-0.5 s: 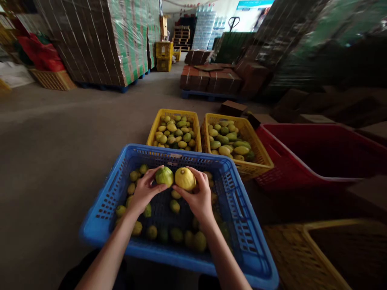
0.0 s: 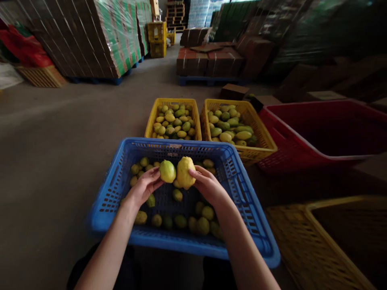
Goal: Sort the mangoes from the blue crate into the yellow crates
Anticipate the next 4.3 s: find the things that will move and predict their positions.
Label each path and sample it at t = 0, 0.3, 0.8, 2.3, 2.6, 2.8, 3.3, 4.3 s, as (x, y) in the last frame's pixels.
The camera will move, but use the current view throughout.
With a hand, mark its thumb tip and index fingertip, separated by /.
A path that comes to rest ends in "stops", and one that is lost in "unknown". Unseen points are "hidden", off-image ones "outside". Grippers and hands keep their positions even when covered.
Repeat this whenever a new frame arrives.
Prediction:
small green mango: (167, 172) (166, 170) (160, 186) (161, 186) (156, 180) (158, 184) (157, 177) (170, 170)
large yellow mango: (186, 172) (183, 174) (177, 183) (193, 176) (181, 184) (175, 189) (175, 182) (199, 178)
left hand: (161, 173)/(162, 167) (157, 172)/(160, 167) (156, 175)/(159, 176) (158, 176)/(160, 175) (150, 170)/(154, 171) (155, 171)/(161, 176) (152, 168)/(157, 165) (164, 151)/(169, 149)
right hand: (189, 169)/(187, 169) (188, 168)/(185, 167) (174, 170)/(172, 175) (199, 169)/(190, 167) (186, 169)/(179, 176) (180, 174)/(170, 182) (181, 167)/(170, 170) (208, 170)/(204, 173)

